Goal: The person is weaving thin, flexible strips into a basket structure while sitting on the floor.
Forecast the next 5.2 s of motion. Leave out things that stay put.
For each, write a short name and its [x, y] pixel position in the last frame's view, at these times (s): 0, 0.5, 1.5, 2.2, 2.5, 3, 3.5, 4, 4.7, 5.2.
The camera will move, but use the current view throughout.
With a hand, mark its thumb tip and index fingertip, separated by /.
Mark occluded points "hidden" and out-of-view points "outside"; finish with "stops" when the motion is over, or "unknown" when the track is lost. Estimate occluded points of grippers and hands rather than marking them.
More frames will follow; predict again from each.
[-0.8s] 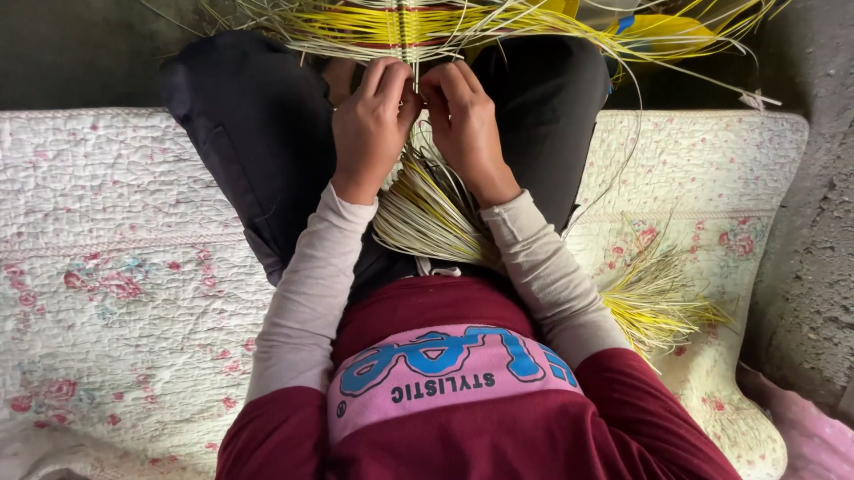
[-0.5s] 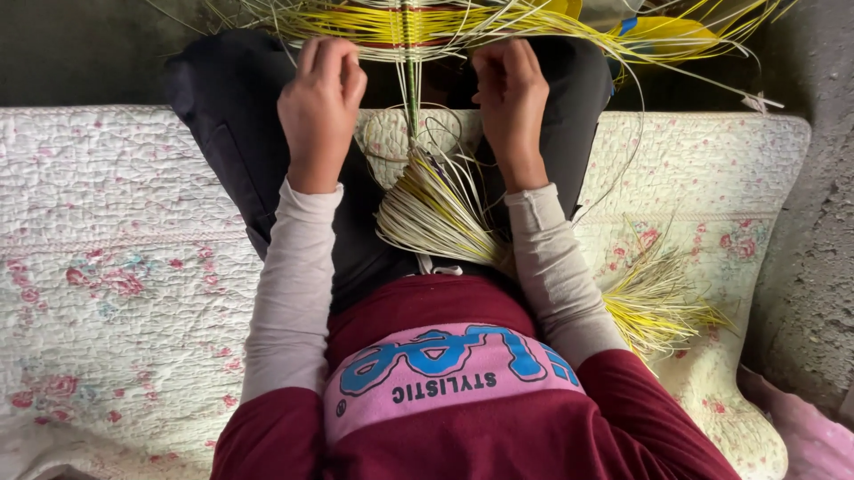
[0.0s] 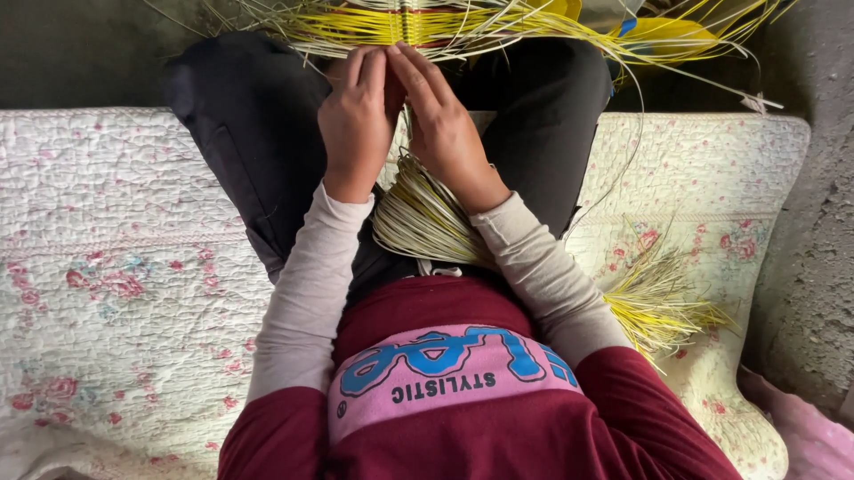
thin white weaving strip: hidden hidden [445, 80] [406, 57] [406, 63] [430, 55] [411, 57] [479, 59] hidden hidden
left hand: [392, 75]/[383, 48] [400, 79]/[389, 50] [406, 103]/[414, 96] [400, 88]/[389, 59] [399, 89]/[397, 68] [354, 72]/[351, 69] [389, 80]/[390, 67] [394, 77]/[393, 60] [412, 90]/[406, 83] [394, 78]/[396, 74]
right hand: [407, 104]/[389, 50] [408, 94]/[398, 49] [495, 44]/[500, 29] [407, 101]/[395, 58] [415, 87]/[410, 73] [552, 40]/[555, 39] [423, 73]/[432, 74] [418, 81]/[419, 31] [464, 71]/[471, 16] [440, 80]/[447, 76]

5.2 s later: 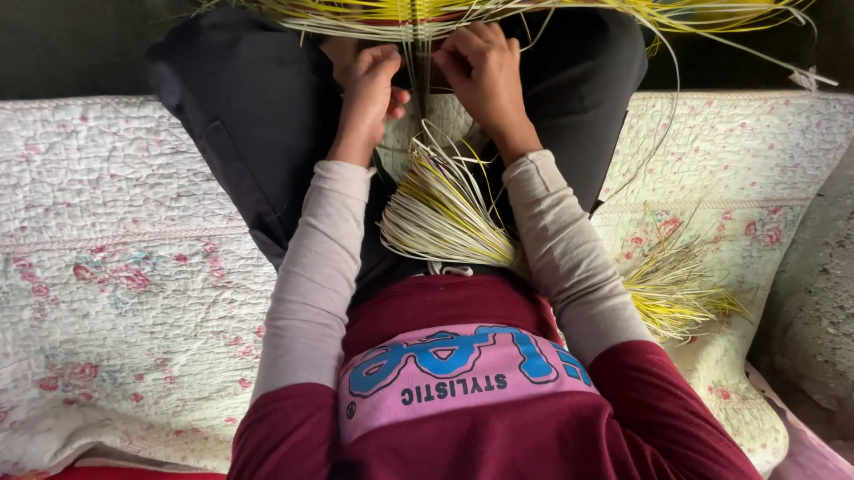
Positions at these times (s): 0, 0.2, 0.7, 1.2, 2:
left hand: [392, 56]/[395, 51] [405, 59]/[410, 49] [408, 67]/[413, 48] [408, 72]/[410, 53] [412, 71]/[410, 79]

